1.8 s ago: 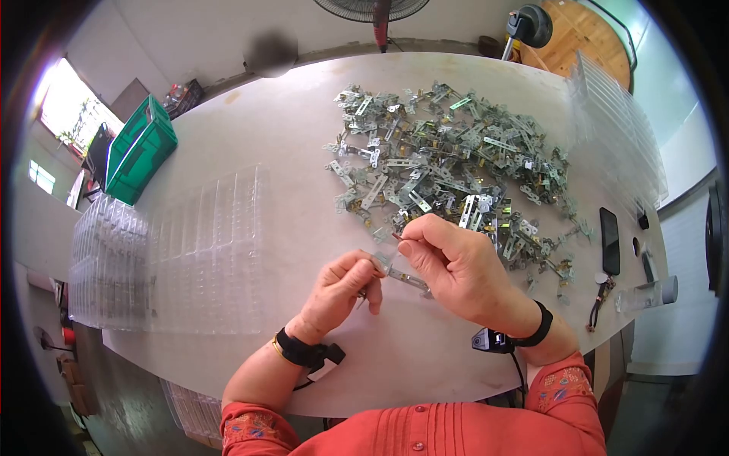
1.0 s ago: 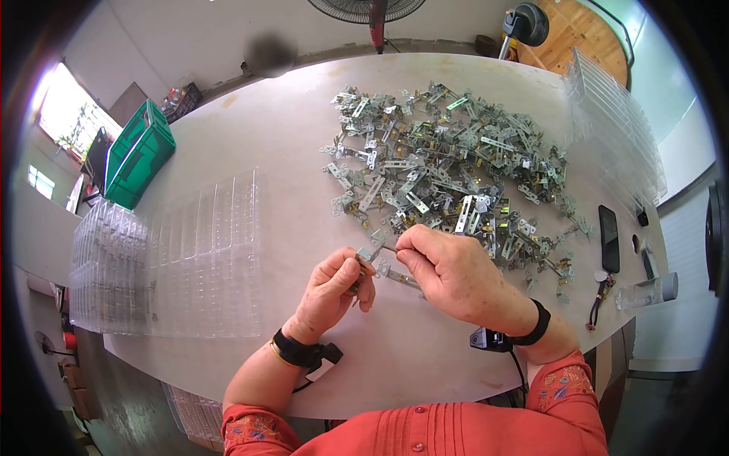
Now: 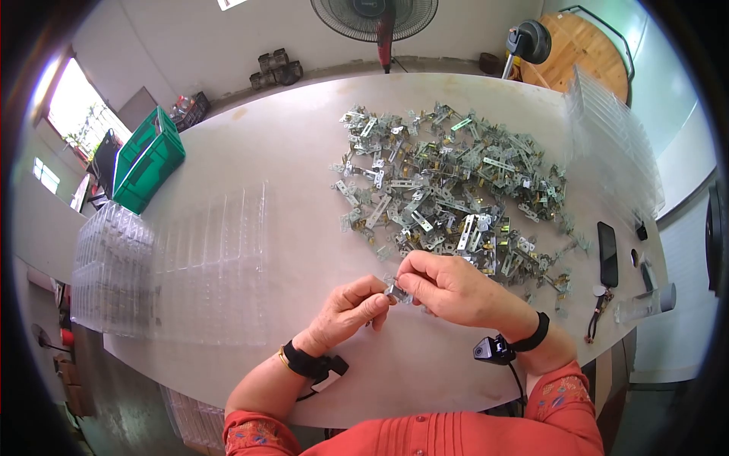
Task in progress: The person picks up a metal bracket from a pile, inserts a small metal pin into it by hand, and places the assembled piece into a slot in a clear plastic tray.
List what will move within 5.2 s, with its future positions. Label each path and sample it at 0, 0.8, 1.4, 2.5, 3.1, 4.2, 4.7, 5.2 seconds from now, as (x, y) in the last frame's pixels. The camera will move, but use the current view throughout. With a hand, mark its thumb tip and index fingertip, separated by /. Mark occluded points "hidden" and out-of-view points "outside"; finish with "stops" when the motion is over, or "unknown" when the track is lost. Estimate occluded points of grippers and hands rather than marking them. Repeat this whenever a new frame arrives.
slotted metal bracket: (387, 296) (368, 297) (364, 264) (368, 289) (381, 282) (358, 289) (382, 289) (378, 292)
small metal pin: (395, 279) hidden hidden (387, 272) (389, 274) (387, 265) (386, 271) (390, 265)
left hand: (384, 296)/(391, 303) (364, 274)/(379, 298) (353, 273)/(364, 234) (373, 280)/(377, 291) (376, 286)/(379, 293) (348, 268)/(363, 292) (376, 290)/(384, 299) (388, 303)/(388, 303)
right hand: (406, 279)/(405, 283) (398, 300)/(399, 293) (404, 260)/(402, 264) (402, 277)/(402, 276) (404, 279)/(395, 269) (403, 273)/(399, 265) (406, 274)/(399, 269) (400, 269)/(399, 263)

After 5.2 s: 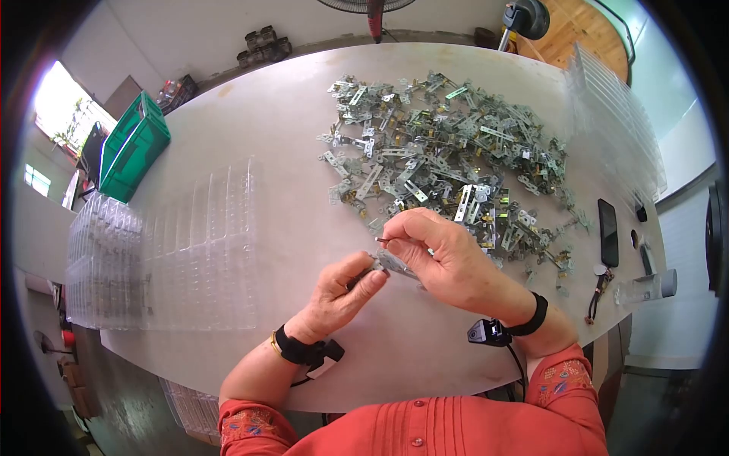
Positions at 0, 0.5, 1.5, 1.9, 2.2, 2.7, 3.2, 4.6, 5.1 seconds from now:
slotted metal bracket: (370, 268) (378, 259) (373, 250) (365, 243) (338, 230) (327, 226) (318, 241) (129, 240) (140, 237)
small metal pin: (382, 239) (388, 235) (381, 255) (382, 250) (358, 317) (360, 359) (360, 353) (362, 351) (364, 347)
left hand: (382, 281)/(381, 280) (359, 260)/(378, 253) (374, 268)/(371, 241) (368, 260)/(368, 239) (344, 233)/(341, 224) (334, 231)/(328, 225) (317, 250)/(309, 246) (130, 239)/(127, 241) (136, 238)/(133, 238)
right hand: (393, 243)/(392, 236) (400, 241)/(401, 238) (397, 262)/(400, 254) (400, 260)/(406, 256) (375, 315)/(376, 309) (374, 354)/(370, 351) (372, 350)/(373, 344) (373, 348)/(373, 345) (374, 343)/(373, 343)

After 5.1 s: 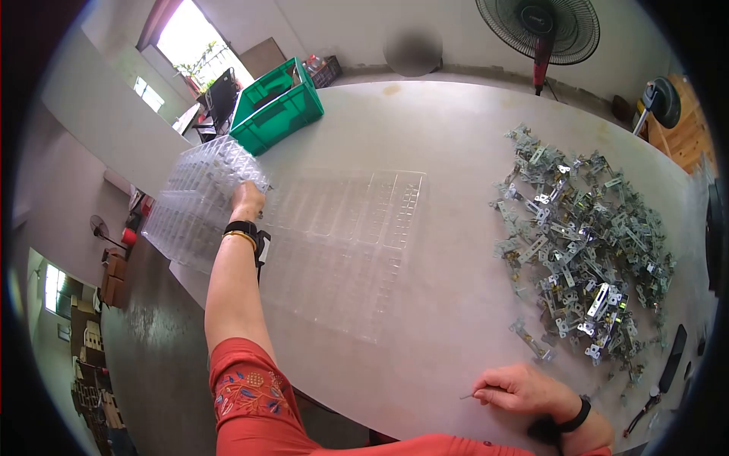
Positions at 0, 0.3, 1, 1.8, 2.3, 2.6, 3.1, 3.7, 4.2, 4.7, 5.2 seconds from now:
slotted metal bracket: (531, 341) (531, 341) (531, 341) (531, 341) (541, 344) (532, 354) (536, 368) (530, 370) (535, 346) (521, 337) (510, 333)
small metal pin: (468, 397) (468, 396) (468, 397) (470, 412) outside outside (562, 361) (547, 345) (558, 314) (568, 309) (543, 323)
left hand: (257, 195)/(253, 193) (257, 196)/(254, 194) (256, 201)/(255, 199) (439, 246)/(434, 244) (529, 360)/(542, 349) (517, 355)/(525, 354) (541, 360)/(545, 354) (547, 360)/(549, 364) (532, 326)/(542, 320) (528, 326)/(534, 320) (519, 312)/(528, 323)
right hand: (480, 396)/(476, 396) (480, 396)/(476, 396) (481, 396)/(478, 395) (482, 410)/(478, 407) outside outside (568, 368)/(569, 367) (554, 346)/(552, 346) (562, 320)/(560, 323) (574, 314)/(570, 317) (552, 334)/(550, 336)

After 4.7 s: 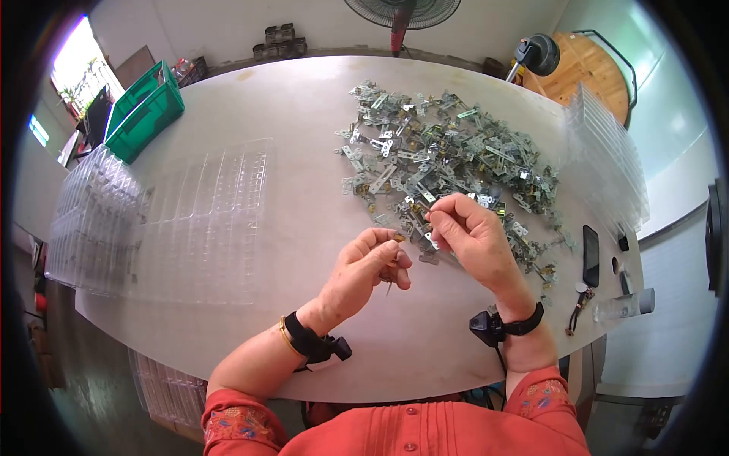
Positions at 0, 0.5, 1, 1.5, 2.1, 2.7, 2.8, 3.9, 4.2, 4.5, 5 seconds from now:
slotted metal bracket: (393, 258) (380, 257) (392, 249) (396, 266) (377, 253) (382, 263) (383, 263) (382, 272) (381, 263) (394, 228) (384, 247)
small metal pin: (426, 212) (406, 234) (401, 240) (412, 232) (407, 233) (409, 240) (410, 240) hidden hidden hidden (432, 221)
left hand: (392, 241)/(400, 237) (378, 231)/(394, 242) (394, 244)/(397, 249) (404, 259)/(406, 261) (376, 230)/(391, 240) (388, 242)/(395, 246) (389, 243)/(395, 246) (393, 246)/(394, 251) (382, 236)/(394, 250) (375, 237)/(391, 218) (374, 231)/(393, 229)
right hand: (434, 215)/(432, 219) (420, 242)/(420, 246) (413, 249)/(412, 241) (421, 237)/(421, 234) (421, 242)/(423, 242) (425, 245)/(423, 240) (426, 246)/(423, 239) (423, 254)/(428, 251) (417, 259)/(419, 253) (436, 220)/(432, 225) (435, 225)/(435, 232)

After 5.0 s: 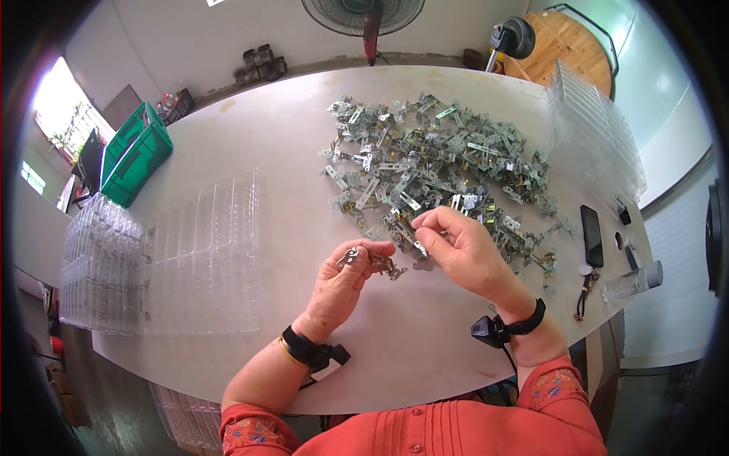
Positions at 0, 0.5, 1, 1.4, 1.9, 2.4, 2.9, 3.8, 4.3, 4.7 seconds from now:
slotted metal bracket: (374, 261) (368, 272) (373, 264) (372, 262) (380, 264) (384, 268) (375, 274) (380, 266) (391, 271) (392, 281)
small metal pin: (415, 231) (384, 257) (384, 263) (386, 261) (384, 263) (387, 269) (404, 243) (391, 254) (391, 254) (394, 263)
left hand: (359, 248)/(379, 244) (369, 259)/(379, 268) (373, 261)/(384, 255) (372, 263)/(380, 252) (380, 269)/(387, 258) (387, 274)/(393, 272) (374, 269)/(391, 260) (375, 268)/(387, 256) (387, 275)/(393, 259) (401, 288)/(403, 267)
right hand: (418, 234)/(420, 241) (402, 265)/(402, 262) (397, 270)/(399, 265) (400, 270)/(400, 251) (396, 269)/(393, 254) (398, 270)/(402, 267) (411, 243)/(411, 248) (406, 257)/(405, 253) (407, 253)/(399, 256) (404, 264)/(404, 260)

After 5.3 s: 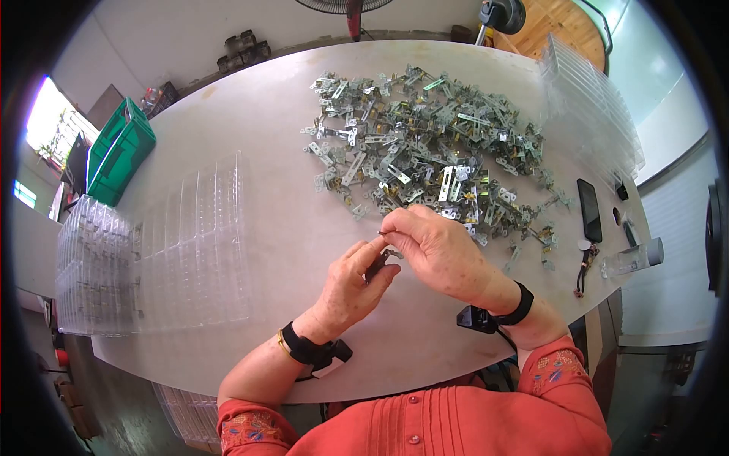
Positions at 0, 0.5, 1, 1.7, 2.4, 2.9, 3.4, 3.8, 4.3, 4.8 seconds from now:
slotted metal bracket: (379, 261) (372, 250) (385, 238) (371, 229) (358, 225) (322, 201) (322, 213) (311, 229) (310, 228) (137, 252)
small metal pin: (383, 234) (381, 231) (397, 204) (378, 228) (378, 236) (355, 312) (355, 306) stops
left hand: (394, 270)/(393, 239) (385, 257)/(369, 237) (382, 257)/(392, 244) (377, 251)/(367, 224) (368, 241)/(354, 218) (329, 213)/(330, 211) (326, 214)/(326, 217) (310, 232)/(296, 227) (308, 231)/(292, 237) (142, 261)/(139, 267)
right hand: (394, 236)/(391, 231) (389, 236)/(391, 234) (402, 210)/(403, 209) (394, 237)/(395, 230) (393, 243)/(396, 239) (365, 307)/(371, 311) (364, 299)/(371, 307) stops

